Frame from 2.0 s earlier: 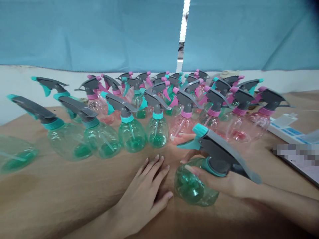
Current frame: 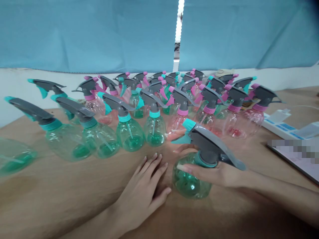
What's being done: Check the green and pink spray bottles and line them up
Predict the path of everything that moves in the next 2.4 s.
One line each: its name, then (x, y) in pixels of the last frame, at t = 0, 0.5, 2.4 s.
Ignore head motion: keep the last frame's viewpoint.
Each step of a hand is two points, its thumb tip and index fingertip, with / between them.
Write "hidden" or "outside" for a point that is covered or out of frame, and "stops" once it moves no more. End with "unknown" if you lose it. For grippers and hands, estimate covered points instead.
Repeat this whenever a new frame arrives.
right hand: (183, 165)/(170, 137) (182, 159)/(168, 132) (185, 162)/(175, 140)

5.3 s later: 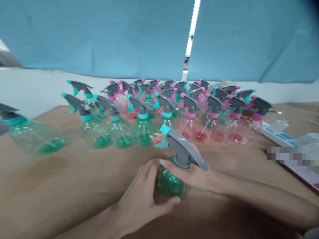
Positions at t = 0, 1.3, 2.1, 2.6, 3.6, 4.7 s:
green spray bottle with grey and teal trigger: (174, 171) (69, 137) (64, 135) (64, 132) stops
green spray bottle with grey and teal trigger: (93, 126) (93, 126) (88, 136) (99, 166) (188, 163) (191, 153)
left hand: (174, 196)/(169, 163) (66, 142)/(54, 133) (61, 144)/(45, 128) (98, 193)/(81, 157) (201, 189)/(186, 148) (170, 174)/(170, 154)

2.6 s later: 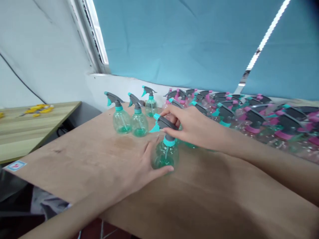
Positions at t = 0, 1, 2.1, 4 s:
green spray bottle with grey and teal trigger: (166, 147) (248, 171) (254, 163) (255, 164)
left hand: (171, 166)/(160, 136) (271, 200)/(250, 155) (221, 177)/(220, 158) (218, 175)/(219, 159)
right hand: (165, 129)/(161, 119) (258, 152)/(248, 137) (253, 142)/(240, 143) (252, 144)/(235, 134)

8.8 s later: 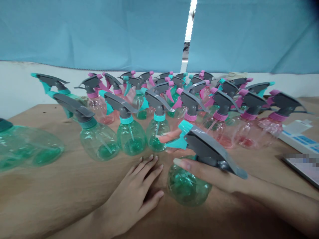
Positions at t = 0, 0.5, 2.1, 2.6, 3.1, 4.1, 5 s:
green spray bottle with grey and teal trigger: (193, 173) (194, 173) hidden (195, 175) (196, 175) hidden (224, 192)
left hand: (160, 192)/(163, 168) (160, 191)/(163, 167) (160, 191)/(163, 168) (160, 191)/(163, 168) (160, 191)/(164, 168) (160, 190)/(164, 168) (200, 204)/(187, 160)

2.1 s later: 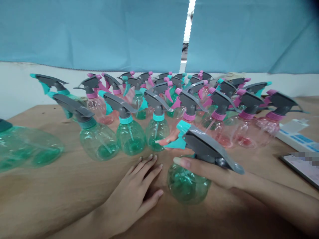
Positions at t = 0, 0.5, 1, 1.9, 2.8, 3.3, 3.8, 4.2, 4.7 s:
green spray bottle with grey and teal trigger: hidden (192, 171) (192, 172) hidden (205, 177) (216, 181) (210, 187) (147, 189) (42, 179)
left hand: (159, 191)/(163, 167) (160, 190)/(163, 167) (160, 191)/(163, 168) (160, 189)/(163, 167) (199, 202)/(186, 159) (211, 201)/(196, 156) (203, 203)/(190, 160) (152, 217)/(137, 168) (54, 203)/(32, 171)

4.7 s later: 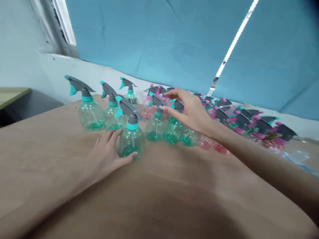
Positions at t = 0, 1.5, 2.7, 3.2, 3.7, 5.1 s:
green spray bottle with grey and teal trigger: (131, 135) (136, 118) stops
green spray bottle with grey and teal trigger: (157, 121) (173, 143) (225, 157) (228, 154) (231, 154) (245, 154)
left hand: (135, 150)/(127, 129) (166, 160)/(162, 136) (234, 175)/(225, 144) (217, 172)/(214, 147) (207, 170)/(206, 153) (220, 169)/(216, 156)
right hand: (164, 110)/(165, 97) (173, 124)/(174, 115) (238, 139)/(231, 131) (236, 132)/(231, 133) (237, 131)/(234, 135) (248, 135)/(245, 133)

